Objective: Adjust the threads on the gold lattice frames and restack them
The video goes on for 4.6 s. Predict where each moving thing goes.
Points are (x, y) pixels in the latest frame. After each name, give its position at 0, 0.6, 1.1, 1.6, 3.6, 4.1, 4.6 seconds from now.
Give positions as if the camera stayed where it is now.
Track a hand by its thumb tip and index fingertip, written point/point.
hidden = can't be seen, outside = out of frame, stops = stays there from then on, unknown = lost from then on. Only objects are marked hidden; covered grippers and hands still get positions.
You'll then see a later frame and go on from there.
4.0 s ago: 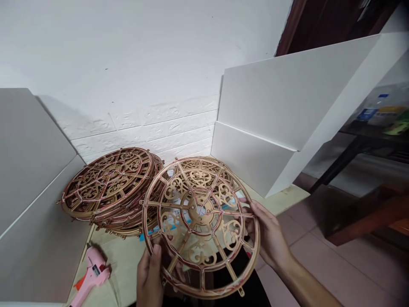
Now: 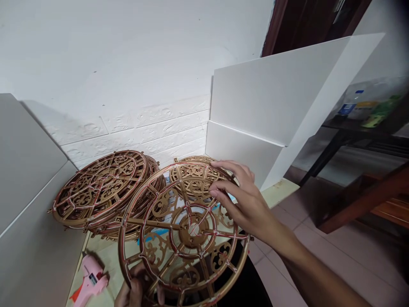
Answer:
round gold lattice frame with red thread: (189, 232) (187, 232) (182, 233) (180, 232) (187, 251) (205, 255) (197, 230)
right hand: (213, 191)/(211, 192) (204, 192)/(198, 191) (196, 191)/(191, 194) (249, 163)/(242, 167) (175, 193)/(199, 216) (227, 161)/(228, 156) (221, 179)/(214, 183)

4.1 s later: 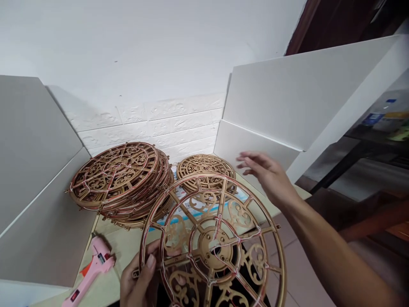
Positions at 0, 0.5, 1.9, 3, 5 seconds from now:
round gold lattice frame with red thread: (214, 247) (206, 223) (203, 219) (208, 223) (194, 209)
left hand: (155, 252)/(154, 240) (155, 242)/(161, 234) (160, 239)/(161, 235) (164, 243)/(170, 236) (164, 239)/(165, 227)
right hand: (242, 158)/(242, 154) (234, 176)/(225, 180) (215, 174)/(215, 177) (239, 174)/(233, 183) (215, 188)/(207, 186)

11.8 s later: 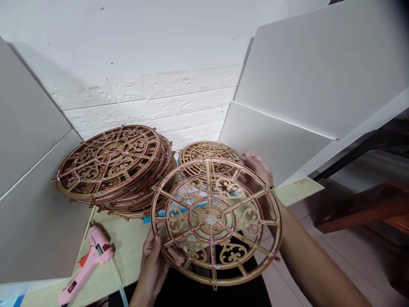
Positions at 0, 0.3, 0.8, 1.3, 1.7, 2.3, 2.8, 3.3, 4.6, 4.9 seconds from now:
round gold lattice frame with red thread: (213, 222) (214, 212) (219, 189) (211, 189) (212, 190) (216, 191) (215, 192) (201, 193) (201, 186) (200, 188)
left hand: (160, 234)/(166, 222) (168, 238)/(170, 224) (184, 255)/(178, 236) (185, 259)/(186, 240) (189, 260)/(185, 241) (187, 258)/(182, 240) (186, 258)/(181, 239) (163, 243)/(159, 222) (171, 236)/(160, 214) (165, 240)/(159, 226)

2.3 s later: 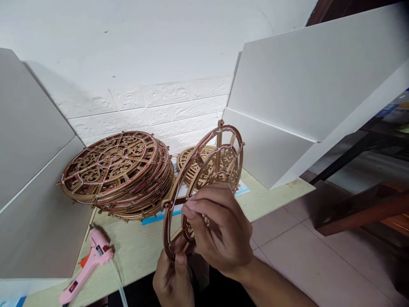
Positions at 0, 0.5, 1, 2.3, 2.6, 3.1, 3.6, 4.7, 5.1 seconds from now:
round gold lattice frame with red thread: (204, 189) (204, 190) (195, 193) (195, 187) (194, 188) (200, 196) (215, 196) stops
left hand: (180, 249)/(177, 235) (179, 249)/(176, 235) (159, 239)/(157, 221) (166, 231)/(157, 213) (162, 236)/(156, 225) (168, 239)/(164, 230) (194, 252)/(187, 235) (167, 247)/(173, 241) (164, 243)/(170, 257)
right hand: (189, 204)/(187, 210) (182, 220)/(184, 226) (258, 189)/(253, 194) (248, 226)/(237, 226) (253, 225)/(242, 228) (259, 214)/(248, 210) (257, 216)/(253, 199) (264, 214)/(260, 199) (264, 214)/(258, 199)

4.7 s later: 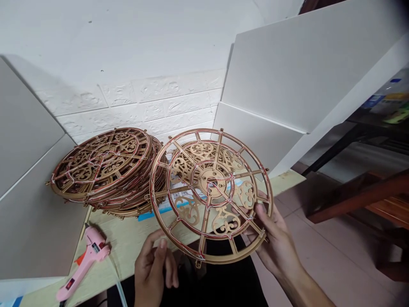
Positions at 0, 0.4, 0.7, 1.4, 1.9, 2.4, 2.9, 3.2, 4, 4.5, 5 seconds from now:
round gold lattice frame with red thread: (212, 189) (211, 190) (209, 191) (210, 194) (207, 197) (204, 201) (203, 200) (205, 201) (204, 208) (206, 205) (211, 201)
left hand: (162, 241)/(167, 236) (158, 237)/(165, 251) (152, 233)/(159, 241) (163, 225)/(163, 224) (160, 214)/(162, 218) (150, 217)/(155, 223) (149, 215)/(152, 218) (138, 215)/(143, 221) (136, 211)/(144, 218) (147, 217)/(148, 224) (139, 225)/(132, 222)
right hand: (254, 205)/(251, 191) (253, 204)/(249, 191) (252, 205)/(249, 191) (253, 210)/(249, 193) (251, 215)/(255, 194) (248, 215)/(251, 193) (246, 214)/(252, 194) (250, 214)/(253, 195) (251, 217)/(249, 196) (253, 215)/(253, 194) (256, 212)/(256, 192)

